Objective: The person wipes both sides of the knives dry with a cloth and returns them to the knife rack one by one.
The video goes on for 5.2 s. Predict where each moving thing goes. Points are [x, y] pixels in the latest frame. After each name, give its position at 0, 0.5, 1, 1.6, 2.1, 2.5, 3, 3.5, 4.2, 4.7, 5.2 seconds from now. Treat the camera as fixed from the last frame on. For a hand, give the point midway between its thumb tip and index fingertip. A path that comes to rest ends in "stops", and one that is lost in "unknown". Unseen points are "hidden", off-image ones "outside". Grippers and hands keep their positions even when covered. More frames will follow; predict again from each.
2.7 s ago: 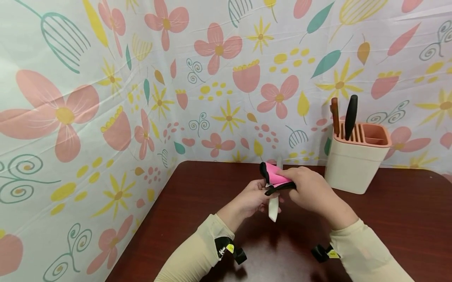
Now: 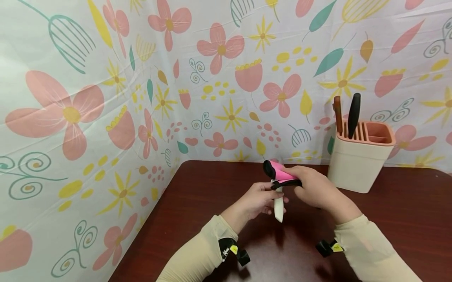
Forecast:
white-handled knife: [279, 193] [279, 195] [280, 195] [283, 188] [287, 193] [287, 194] [287, 193] [283, 193] [279, 192] [273, 182] [270, 189]
pink and black cloth: [282, 175] [284, 178] [288, 180] [300, 164] [298, 163] [297, 164] [293, 168] [286, 175] [284, 175] [284, 168] [278, 175]
left hand: [293, 194] [293, 194] [293, 194] [295, 194] [300, 200] [300, 201] [299, 199] [296, 196] [292, 190] [283, 180] [277, 182]
right hand: [297, 178] [297, 181] [298, 185] [313, 170] [311, 166] [310, 169] [306, 173] [299, 179] [296, 179] [295, 173] [288, 179]

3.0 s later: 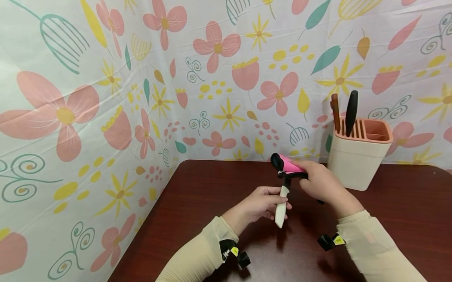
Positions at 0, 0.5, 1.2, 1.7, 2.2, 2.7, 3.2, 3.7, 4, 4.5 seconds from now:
white-handled knife: [285, 192] [281, 191] [277, 190] [271, 181] [268, 188] [268, 194] [267, 175] [268, 176] [267, 189] [270, 185]
pink and black cloth: [291, 167] [284, 174] [282, 174] [282, 167] [275, 174] [275, 180] [276, 193] [277, 198] [283, 174] [277, 169]
left hand: [297, 198] [294, 195] [290, 189] [281, 179] [275, 181] [274, 182] [277, 177] [275, 175] [278, 178] [278, 178]
right hand: [304, 171] [297, 177] [294, 178] [293, 171] [286, 177] [285, 185] [290, 198] [290, 201] [292, 177] [290, 173]

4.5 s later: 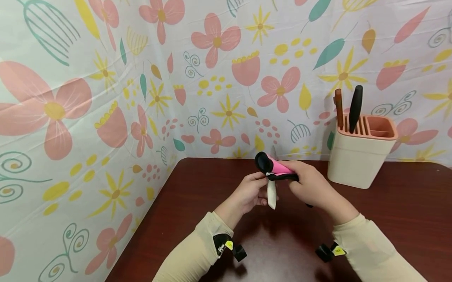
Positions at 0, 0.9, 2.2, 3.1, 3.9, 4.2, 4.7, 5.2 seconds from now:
white-handled knife: [271, 183] [268, 191] [266, 170] [271, 183] [271, 185] [270, 183] [266, 190] [267, 172]
pink and black cloth: [279, 168] [277, 177] [284, 184] [278, 169] [280, 172] [283, 171] [280, 179] [281, 194]
right hand: [292, 172] [287, 179] [295, 186] [287, 174] [287, 178] [290, 178] [283, 186] [291, 202]

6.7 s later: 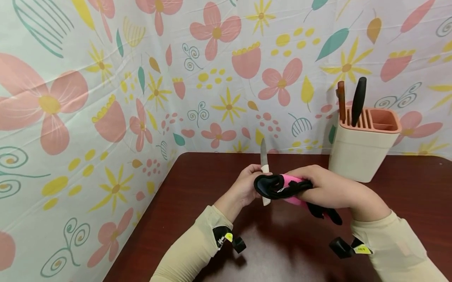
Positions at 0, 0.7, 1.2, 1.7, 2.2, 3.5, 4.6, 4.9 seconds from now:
white-handled knife: [265, 169] [275, 177] [284, 185] [283, 184] [277, 188] [286, 188] [282, 188] [279, 188]
pink and black cloth: [288, 186] [303, 155] [297, 154] [293, 159] [286, 171] [299, 157] [286, 169] [284, 172]
left hand: [274, 171] [285, 178] [297, 186] [296, 187] [291, 182] [297, 189] [292, 189] [288, 185]
right hand: [296, 192] [311, 157] [308, 156] [305, 163] [300, 173] [309, 159] [297, 173] [292, 174]

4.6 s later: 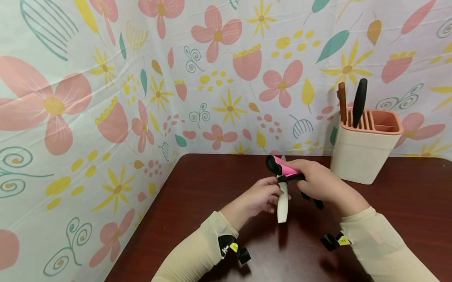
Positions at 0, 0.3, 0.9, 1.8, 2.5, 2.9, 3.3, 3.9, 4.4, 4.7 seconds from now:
white-handled knife: [283, 189] [280, 189] [281, 187] [287, 189] [285, 189] [280, 188] [279, 186] [273, 181] [272, 183] [271, 185]
pink and black cloth: [287, 170] [285, 173] [288, 171] [297, 159] [290, 167] [286, 171] [286, 171] [284, 169] [283, 173] [283, 176]
left hand: [292, 190] [288, 186] [290, 185] [297, 190] [294, 189] [288, 186] [287, 184] [281, 176] stops
right hand: [298, 174] [293, 175] [293, 182] [306, 162] [299, 173] [293, 176] [291, 176] [292, 170] [293, 173] [295, 178]

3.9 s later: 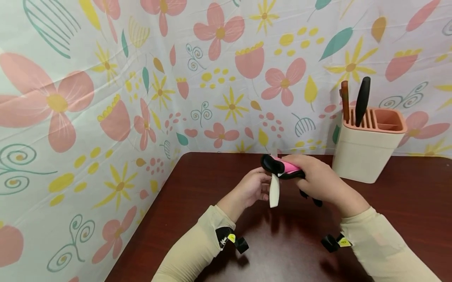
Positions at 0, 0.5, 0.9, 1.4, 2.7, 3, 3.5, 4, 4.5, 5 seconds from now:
white-handled knife: [275, 179] [274, 182] [272, 184] [267, 170] [276, 182] [275, 183] [273, 184] [271, 191] [268, 164] [273, 181]
pink and black cloth: [286, 168] [284, 171] [285, 175] [287, 186] [282, 167] [281, 168] [283, 169] [282, 178] [284, 181] [292, 171]
right hand: [294, 168] [294, 172] [296, 177] [297, 192] [285, 170] [283, 173] [283, 174] [283, 182] [286, 185] [295, 174]

